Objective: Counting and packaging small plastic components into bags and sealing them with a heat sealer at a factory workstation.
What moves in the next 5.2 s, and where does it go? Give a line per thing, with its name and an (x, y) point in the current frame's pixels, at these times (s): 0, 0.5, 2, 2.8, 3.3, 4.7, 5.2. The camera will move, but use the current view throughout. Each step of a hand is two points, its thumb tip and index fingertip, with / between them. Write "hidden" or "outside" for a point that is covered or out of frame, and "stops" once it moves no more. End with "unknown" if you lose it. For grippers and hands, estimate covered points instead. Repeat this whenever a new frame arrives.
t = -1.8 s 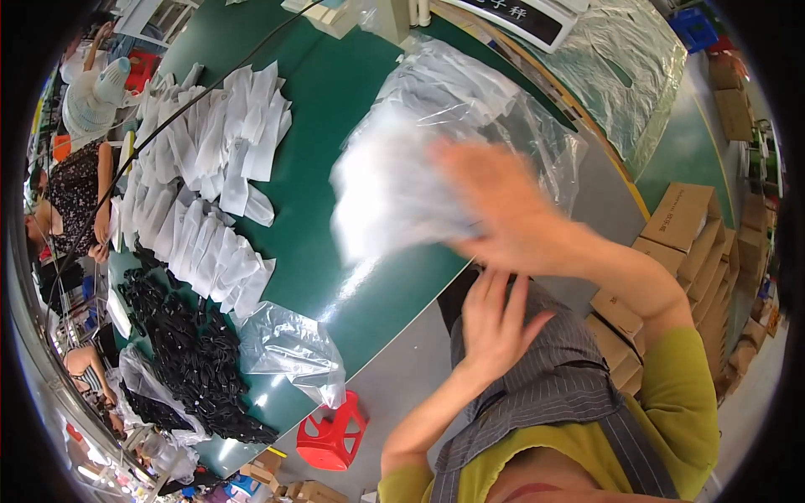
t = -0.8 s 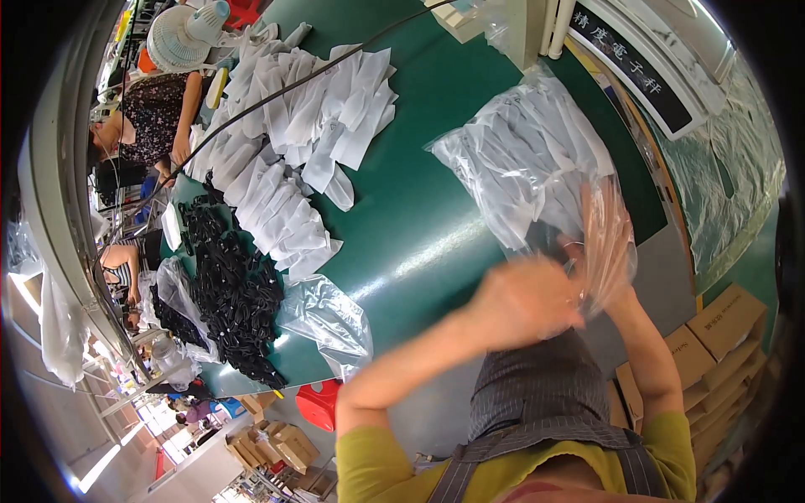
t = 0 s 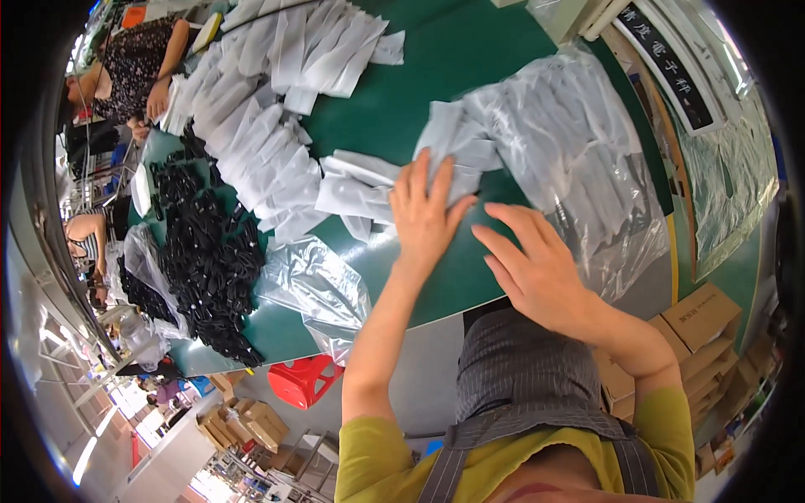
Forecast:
clear plastic bag full of white pouches: (572, 163) (572, 163) (572, 163) (572, 163) (572, 163) (616, 163) (571, 149)
bunch of white pouches: (434, 163) (427, 234) (439, 278) (464, 262) (474, 251) (620, 275) (571, 191)
left hand: (460, 196)/(441, 163) (398, 264)/(394, 257) (446, 288)/(437, 257) (478, 283)/(470, 244) (480, 277)/(464, 228) (580, 278)/(592, 274) (557, 260)/(571, 239)
right hand: (507, 262)/(491, 234) (483, 231)/(459, 195) (465, 239)/(445, 222) (488, 232)/(479, 220) (474, 182)/(466, 171) (610, 317)/(617, 250) (549, 245)/(563, 197)

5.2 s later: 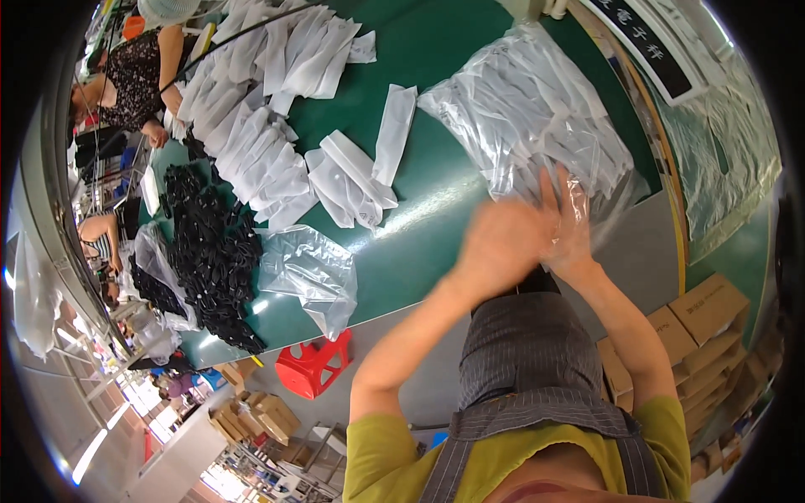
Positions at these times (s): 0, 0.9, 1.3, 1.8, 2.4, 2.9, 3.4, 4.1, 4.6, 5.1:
clear plastic bag full of white pouches: (535, 126) (541, 134) (541, 134) (541, 134) (541, 134) (541, 134) (541, 134) (541, 134) (540, 137) (513, 129)
bunch of white pouches: (352, 179) (381, 191) (404, 185) (415, 229) (420, 222) (421, 210) (427, 235) (438, 219) (593, 196) (566, 161)
left hand: (532, 241)/(543, 218) (396, 276)/(400, 261) (425, 270)/(423, 247) (430, 264)/(425, 245) (440, 246)/(417, 218) (439, 232)/(412, 200) (445, 261)/(404, 214) (465, 297)/(464, 276) (621, 232)/(628, 222) (582, 248)/(586, 235)
right hand: (528, 227)/(538, 178) (390, 217)/(361, 199) (427, 224)/(407, 205) (442, 206)/(418, 196) (429, 164)/(409, 153) (364, 43)/(343, 26) (450, 221)/(430, 196) (466, 266)/(452, 208) (607, 255)/(624, 209) (576, 163)/(580, 121)

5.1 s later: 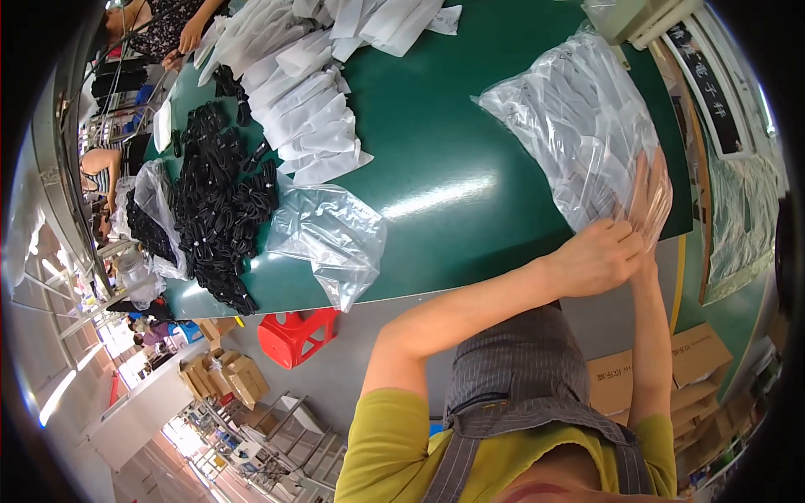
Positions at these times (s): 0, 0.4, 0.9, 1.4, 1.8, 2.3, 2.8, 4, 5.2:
clear plastic bag full of white pouches: (585, 138) (588, 141) (588, 141) (588, 141) (588, 141) (588, 141) (588, 141) (588, 141) (580, 156)
bunch of white pouches: (323, 151) (327, 143) (403, 166) (392, 169) (414, 204) (428, 203) (450, 198) (637, 268) (598, 225)
left hand: (622, 267)/(629, 256) (319, 142)/(315, 129) (432, 176)/(421, 159) (438, 239)/(440, 225) (430, 222)/(426, 202) (452, 231)/(437, 196) (473, 233)/(457, 178) (579, 296)/(582, 258) (559, 267)/(548, 256)
right hand: (627, 186)/(643, 150) (653, 296)/(655, 274) (459, 200)/(442, 181) (420, 186)/(407, 170) (430, 154)/(415, 137) (415, 125)/(403, 109) (438, 114)/(421, 104) (611, 318)/(659, 268) (592, 258)/(605, 228)

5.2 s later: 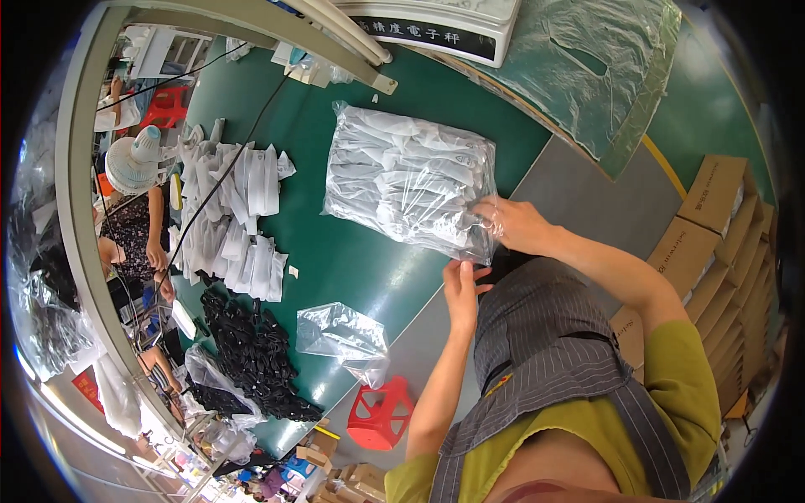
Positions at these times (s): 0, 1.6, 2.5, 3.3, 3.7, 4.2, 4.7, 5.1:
clear plastic bag full of white pouches: (411, 180) (634, 19) (596, 50) stops
large clear plastic bag: (345, 337) (357, 308) (344, 318) (309, 350) (311, 361) (326, 354) stops
bunch of white pouches: hidden hidden hidden hidden (244, 201) (251, 194) (301, 218) (332, 234)
left hand: (464, 260)/(461, 254) (400, 319)/(363, 328) (388, 336)/(379, 330) (297, 350)/(296, 341) (325, 319)/(320, 307) (254, 202)/(225, 201) (315, 204)/(292, 190) (369, 263)/(353, 245)

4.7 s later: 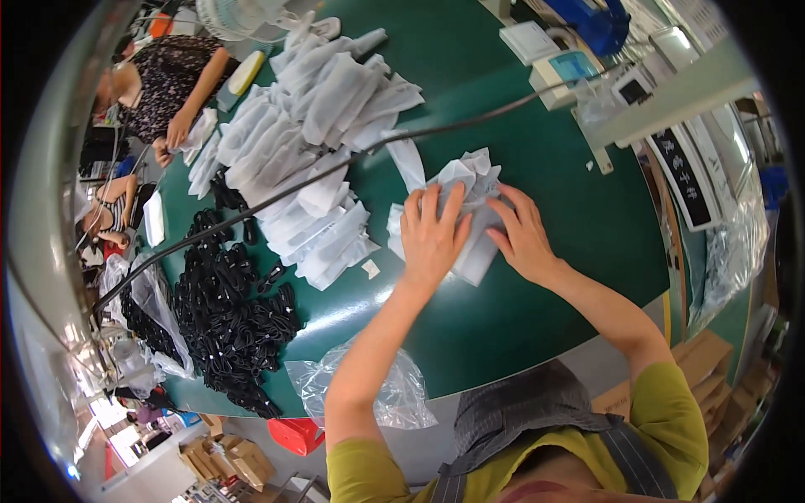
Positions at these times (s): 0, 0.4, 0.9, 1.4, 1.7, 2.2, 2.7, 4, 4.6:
large clear plastic bag: (371, 387) (371, 387) (371, 387) (371, 387) (371, 387) (371, 387) (371, 387) (371, 387) (355, 383)
bunch of white pouches: (455, 226) (471, 263) (467, 278) (460, 332) (444, 326) (420, 322) (455, 330) (539, 284) (472, 332)
left hand: (467, 217)/(462, 186) (481, 312)/(485, 289) (411, 283)/(423, 257) (464, 346)/(474, 325) (445, 334)/(449, 314) (435, 339)/(438, 323) (459, 349)/(464, 323) (548, 304)/(515, 277) (423, 360)/(377, 364)
right hand: (492, 229)/(492, 203) (517, 290)/(520, 269) (523, 312)/(511, 300) (435, 302)/(427, 281) (476, 290)/(462, 274) (437, 317)/(429, 296) (470, 298)/(458, 279) (549, 323)/(563, 281) unknown

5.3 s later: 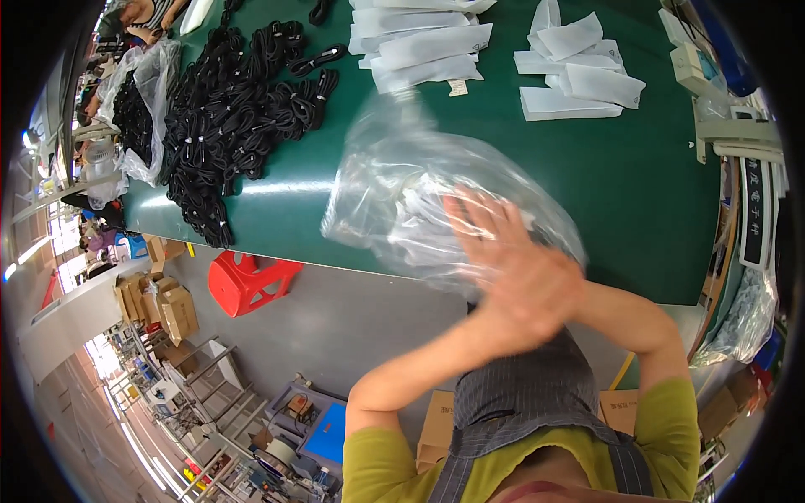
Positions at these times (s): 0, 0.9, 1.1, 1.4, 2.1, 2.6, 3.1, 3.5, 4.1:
large clear plastic bag: (447, 201) (430, 200) (432, 192) stops
bunch of white pouches: (440, 220) (408, 138) stops
bunch of white pouches: (576, 69) (576, 69) (576, 69) (571, 73) (588, 176) (576, 232) (577, 234) (583, 230) (587, 220)
left hand: (552, 306)/(571, 284) (348, 251)/(351, 234) (516, 333)/(527, 309) (548, 125)/(553, 91) (570, 279)/(598, 254) (581, 259)/(593, 246) (584, 264)/(595, 230) (581, 264)/(595, 218) (584, 257)/(601, 201)
right hand: (469, 262)/(451, 199) (418, 215)/(415, 160) (566, 214)/(563, 205) (585, 77)/(581, 52) (633, 225)/(636, 198) (614, 246)/(613, 227) (599, 195)/(598, 171) (624, 177)/(625, 149) (611, 136)/(598, 122)

